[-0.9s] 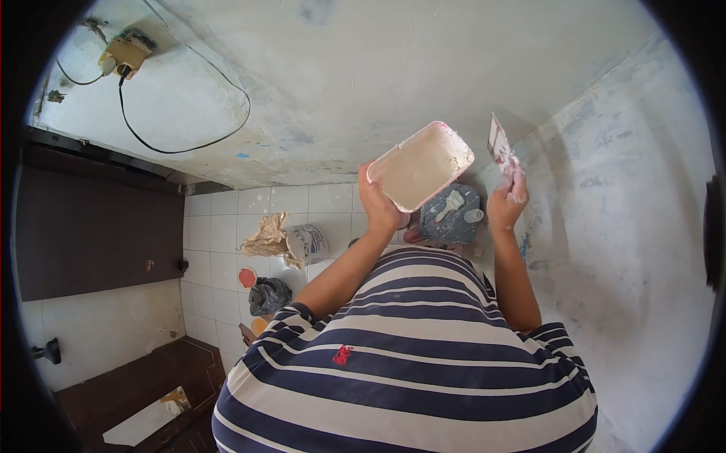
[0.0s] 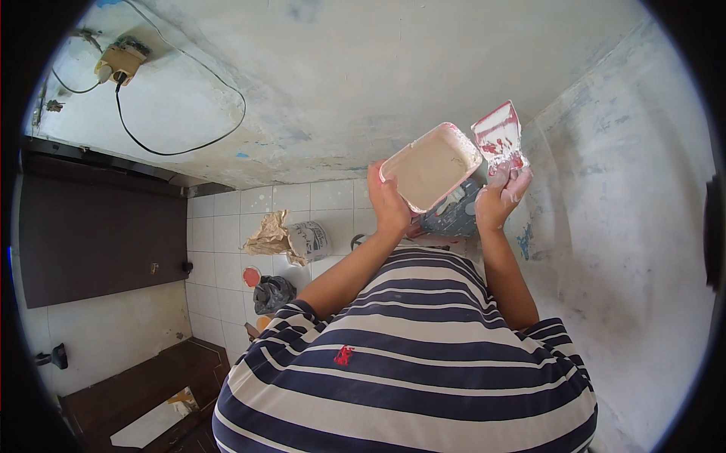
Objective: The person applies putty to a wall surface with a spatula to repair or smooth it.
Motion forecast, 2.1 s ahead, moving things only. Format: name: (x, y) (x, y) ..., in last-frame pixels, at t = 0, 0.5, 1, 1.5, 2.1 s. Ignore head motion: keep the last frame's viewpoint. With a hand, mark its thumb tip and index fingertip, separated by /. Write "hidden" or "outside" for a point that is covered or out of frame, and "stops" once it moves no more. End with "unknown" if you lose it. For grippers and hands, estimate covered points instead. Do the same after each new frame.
pink rectangular putty tub: (430, 168) (434, 168) (424, 160) (421, 166) (384, 160)
putty-covered red spatula: (500, 140) (493, 147) (480, 151) (478, 135) (415, 137)
left hand: (391, 177)/(393, 165) (389, 171)/(396, 162) (380, 167)/(385, 155) (375, 171)/(380, 156) (340, 157)/(351, 148)
right hand: (503, 166)/(510, 158) (491, 169)/(499, 156) (482, 173)/(481, 153) (510, 150)/(502, 131) (444, 141)/(433, 120)

